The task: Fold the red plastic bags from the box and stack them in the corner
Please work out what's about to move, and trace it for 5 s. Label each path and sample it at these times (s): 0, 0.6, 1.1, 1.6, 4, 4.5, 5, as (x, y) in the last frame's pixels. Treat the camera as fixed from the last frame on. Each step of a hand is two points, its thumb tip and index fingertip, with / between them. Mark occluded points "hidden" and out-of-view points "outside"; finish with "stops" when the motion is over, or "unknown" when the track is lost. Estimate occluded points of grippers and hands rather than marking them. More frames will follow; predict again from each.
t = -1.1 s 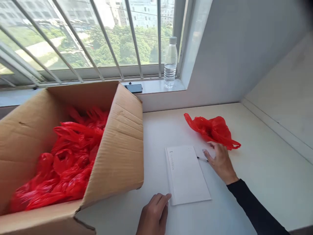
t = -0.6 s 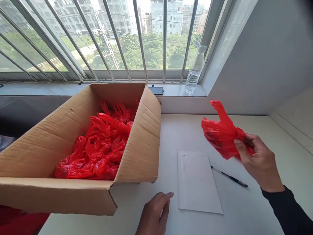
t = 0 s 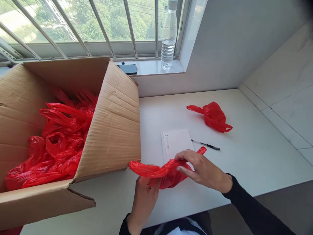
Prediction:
red plastic bag: (169, 174) (172, 172) (170, 174) (172, 173) (174, 197) (176, 191) (175, 190)
left hand: (162, 173)/(166, 172) (161, 173)/(163, 162) (155, 173)/(157, 166) (153, 173)/(152, 168) (156, 219)/(159, 231) (165, 221)/outside (164, 216)/(164, 200)
right hand: (179, 168)/(175, 163) (189, 169)/(185, 169) (190, 166)/(189, 166) (197, 162)/(196, 158) (181, 191)/(181, 201) (179, 181)/(173, 185) (175, 187)/(182, 189)

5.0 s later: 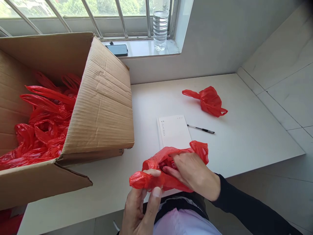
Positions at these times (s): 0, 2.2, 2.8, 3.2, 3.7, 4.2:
red plastic bag: (167, 168) (160, 177) (164, 169) (165, 167) (165, 165) (165, 163)
left hand: (155, 188)/(155, 177) (161, 174)/(156, 153) (163, 182)/(168, 164) (164, 179)/(166, 162) (164, 176)/(166, 159) (164, 175)/(166, 158)

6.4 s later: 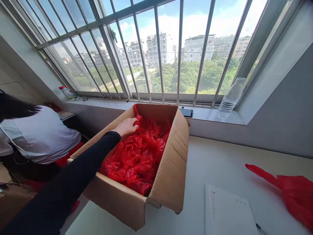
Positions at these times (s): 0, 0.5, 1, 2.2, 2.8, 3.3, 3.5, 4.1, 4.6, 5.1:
red plastic bag: (298, 197) (310, 184) (307, 234) outside outside outside outside outside outside outside

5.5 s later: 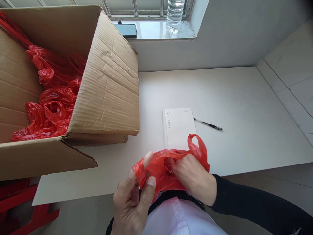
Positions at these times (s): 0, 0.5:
left hand: (150, 176)/(146, 157) (158, 183)/(154, 160)
right hand: (182, 165)/(175, 169) (175, 169)/(171, 170)

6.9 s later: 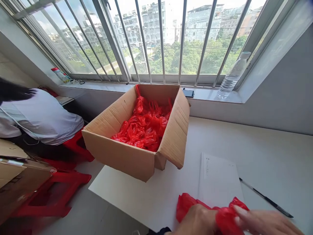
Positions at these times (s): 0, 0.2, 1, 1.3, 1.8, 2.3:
red plastic bag: (210, 212) (213, 214) (219, 218) (221, 218) (211, 209) (208, 210)
left hand: outside (235, 233)/(228, 231) (221, 226)/(229, 213) (209, 201)/(221, 200) (179, 200)/(193, 188) (199, 221)/(212, 205)

